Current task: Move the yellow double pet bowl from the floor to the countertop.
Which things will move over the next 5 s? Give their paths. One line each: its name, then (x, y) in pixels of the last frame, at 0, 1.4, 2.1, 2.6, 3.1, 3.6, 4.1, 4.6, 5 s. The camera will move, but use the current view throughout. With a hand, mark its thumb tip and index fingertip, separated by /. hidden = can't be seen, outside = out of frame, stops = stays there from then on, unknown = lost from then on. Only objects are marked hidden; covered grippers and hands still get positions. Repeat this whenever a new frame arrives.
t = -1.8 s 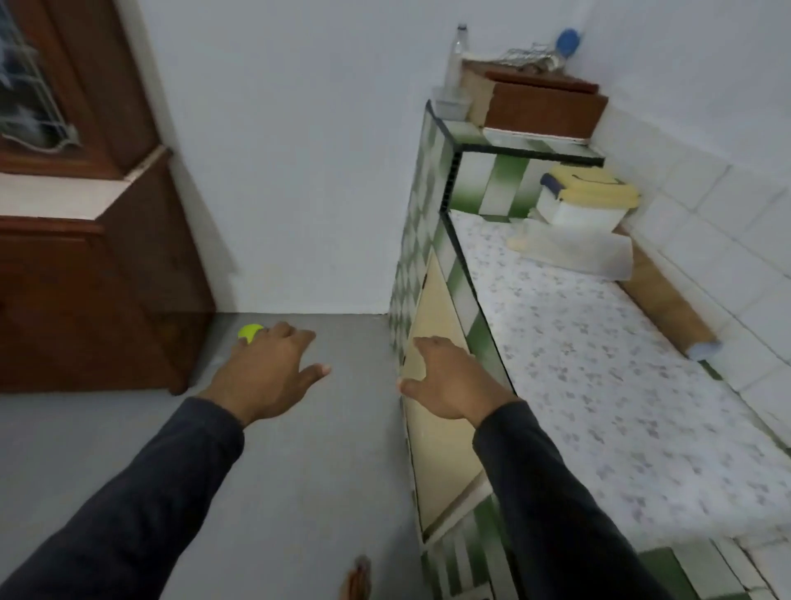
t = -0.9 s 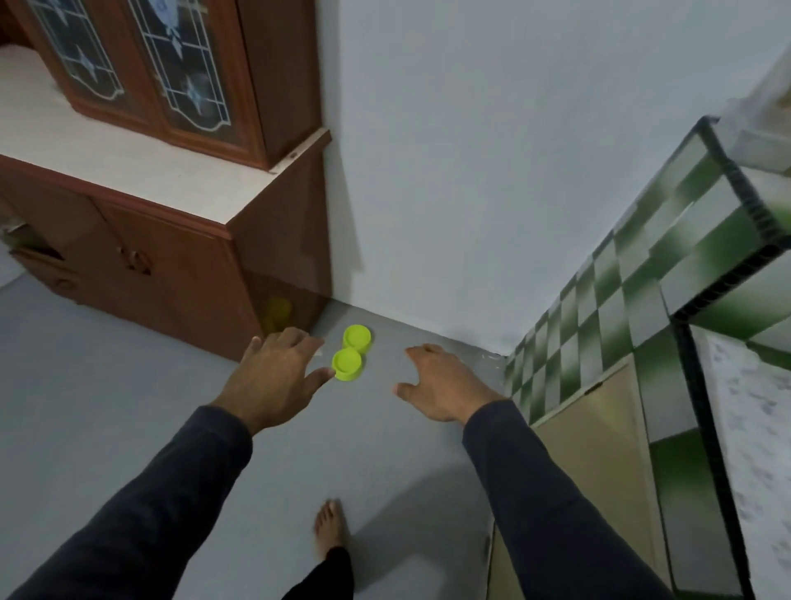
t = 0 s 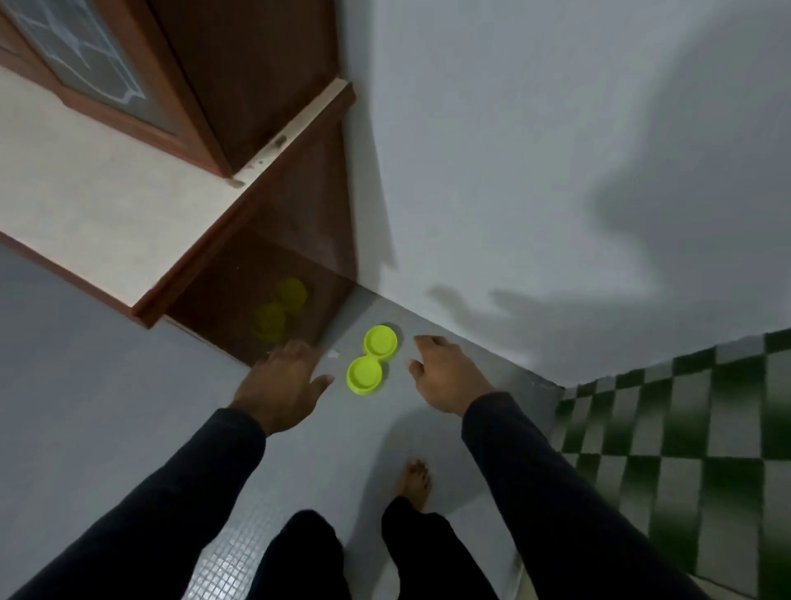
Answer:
yellow double pet bowl: (372, 359) (372, 359) (372, 356) (373, 356) (371, 353) (371, 345) (380, 328) (397, 300) (422, 248)
left hand: (329, 374)/(316, 351) (356, 372)/(343, 364) (352, 374)/(347, 367) (344, 365)/(344, 355) (339, 345)/(339, 346) (336, 339)/(344, 338) (340, 320)/(346, 319) (343, 282)/(351, 284) (353, 220)/(361, 229)
right hand: (411, 360)/(422, 343) (389, 342)/(400, 331) (394, 343)/(399, 331) (397, 349)/(399, 333) (403, 338)/(399, 342) (405, 333)/(401, 333) (418, 318)/(411, 317) (449, 290)/(441, 287) (498, 236)/(487, 236)

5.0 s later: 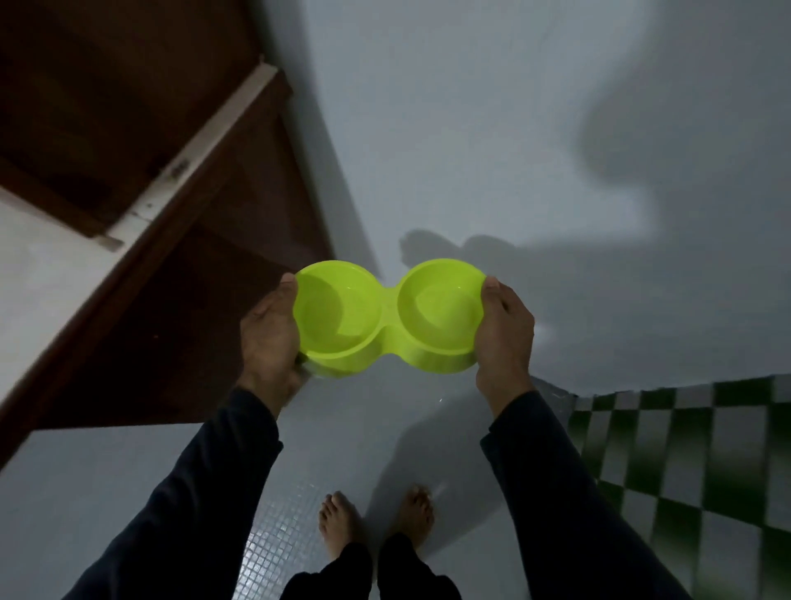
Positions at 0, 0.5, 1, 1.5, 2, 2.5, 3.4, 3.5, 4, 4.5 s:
yellow double pet bowl: (389, 314) (439, 257) (561, 212) (740, 247) outside hidden hidden hidden hidden hidden
left hand: (297, 275)/(310, 285) (276, 169)/(289, 194) (344, 87)/(375, 127) (528, 25)/(495, 74) outside unknown
right hand: (494, 280)/(479, 277) (627, 194)/(589, 208) outside outside unknown

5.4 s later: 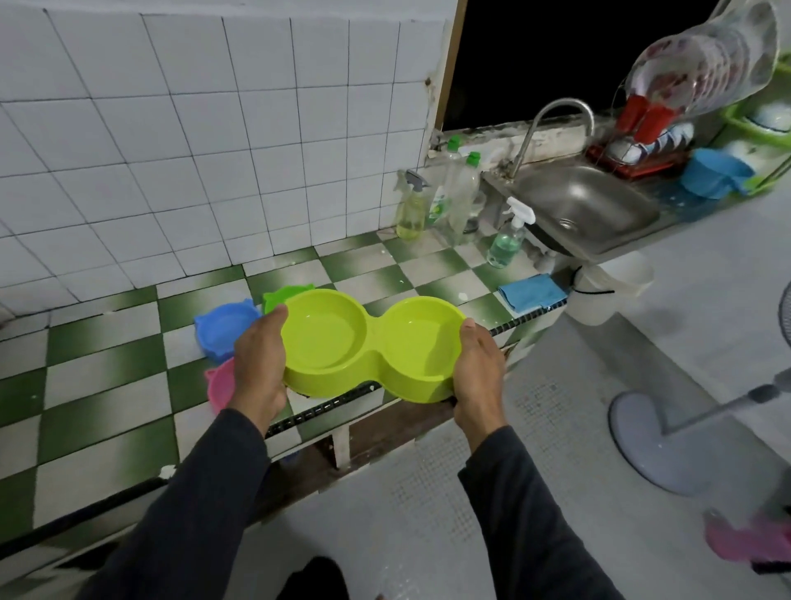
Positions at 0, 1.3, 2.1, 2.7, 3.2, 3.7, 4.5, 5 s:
yellow double pet bowl: (373, 343) (398, 293) (398, 306) stops
left hand: (286, 307)/(289, 314) (353, 253)/(355, 263) (362, 275)/(367, 269) (366, 284)/(364, 270) (370, 279)/(362, 265) (375, 292)/(361, 283) (350, 298)/(339, 284) (333, 335)/(314, 322)
right hand: (473, 323)/(461, 318) (447, 298)/(447, 289) (439, 326)/(437, 322) (434, 328)/(433, 325) (433, 330)/(434, 328) (428, 309)/(441, 313) (401, 297)/(418, 279) (404, 323)/(409, 298)

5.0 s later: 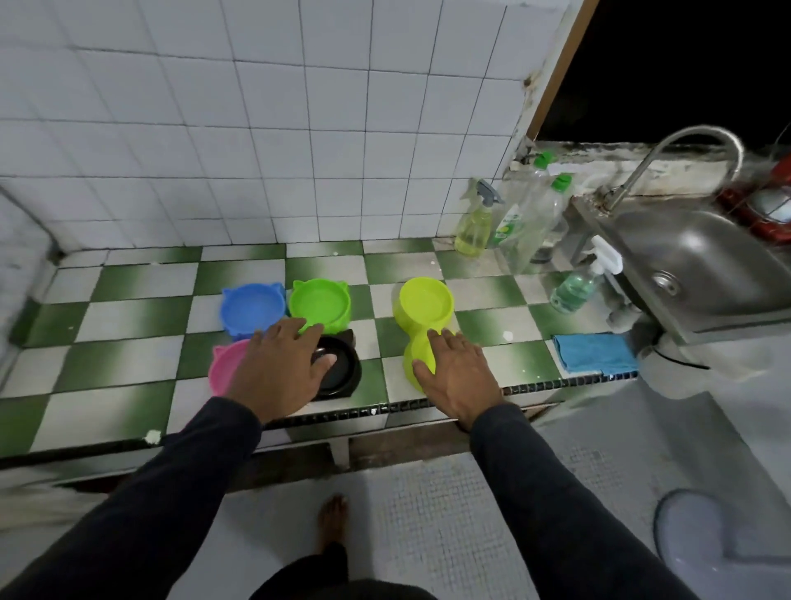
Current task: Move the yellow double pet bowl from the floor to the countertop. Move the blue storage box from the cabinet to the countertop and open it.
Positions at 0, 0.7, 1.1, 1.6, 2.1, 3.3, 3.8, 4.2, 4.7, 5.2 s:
blue storage box: hidden (224, 448) (224, 448) (224, 448) (224, 448) (224, 448) (224, 448) (224, 448) (220, 446) (211, 478)
left hand: (330, 355)/(318, 332) (160, 535)/(144, 493) (8, 595)/(8, 544) outside (79, 569)/(79, 535) (188, 470)/(180, 452) (200, 444)/(192, 428) (202, 435)/(192, 419) (203, 437)/(191, 423) (192, 476)/(180, 460)
right hand: (416, 360)/(434, 330) (299, 494)/(319, 440) (162, 544)/(203, 482) (93, 580)/(149, 514) (159, 550)/(192, 506) (237, 453)/(257, 433) (239, 431)/(257, 413) (246, 427)/(257, 410) (248, 430)/(258, 413) (244, 464)/(255, 444)

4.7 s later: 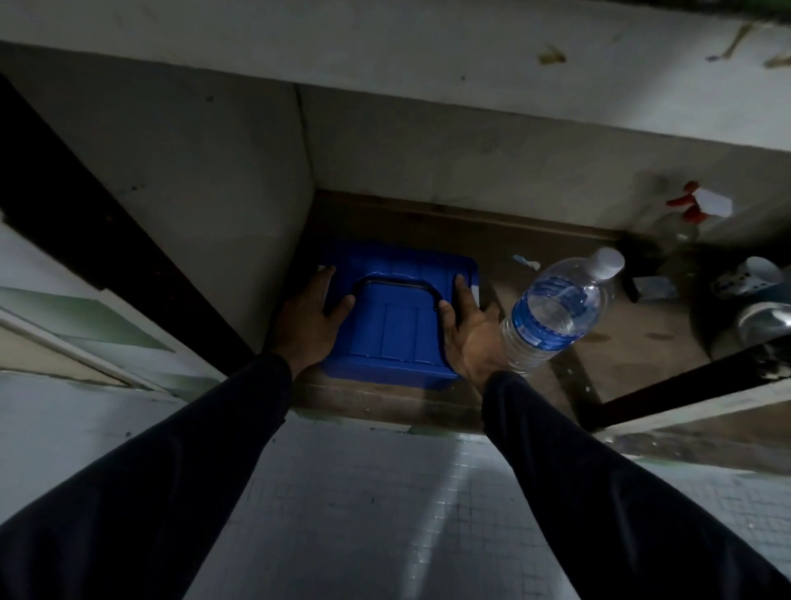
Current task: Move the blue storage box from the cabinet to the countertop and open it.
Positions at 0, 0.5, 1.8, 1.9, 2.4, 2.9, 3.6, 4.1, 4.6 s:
blue storage box: (395, 314) (389, 374) hidden hidden hidden hidden hidden hidden hidden
left hand: (350, 295)/(329, 265) (334, 360)/(308, 322) unknown
right hand: (443, 305)/(460, 280) (449, 366)/(468, 332) unknown

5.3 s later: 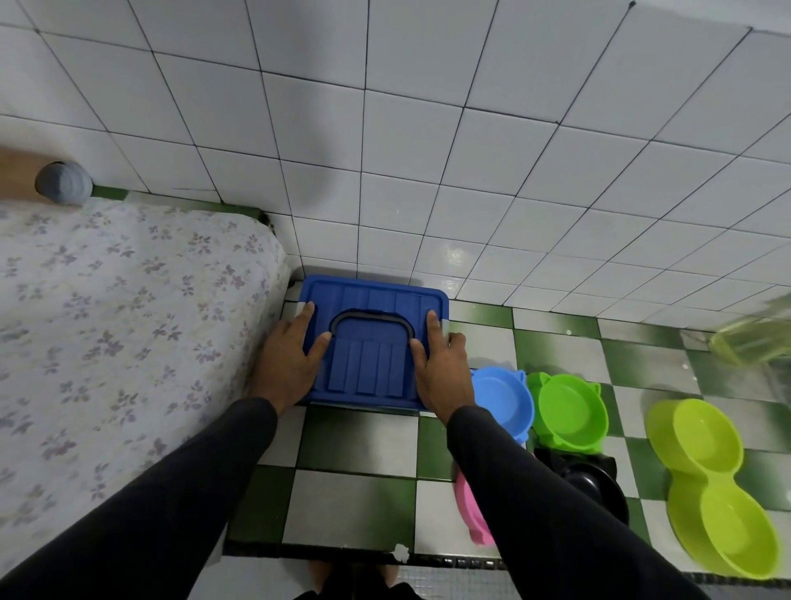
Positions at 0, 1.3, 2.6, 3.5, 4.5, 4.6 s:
blue storage box: (371, 343) (363, 360) (363, 360) hidden hidden hidden
left hand: (326, 334)/(308, 302) outside/(317, 533) outside (440, 572)/(418, 526) (447, 506)/(438, 472) (450, 506)/(442, 474)
right hand: (415, 339)/(434, 310) (457, 597)/(492, 523) outside (459, 556)/(478, 519) (431, 493)/(441, 477) (431, 492)/(442, 471)

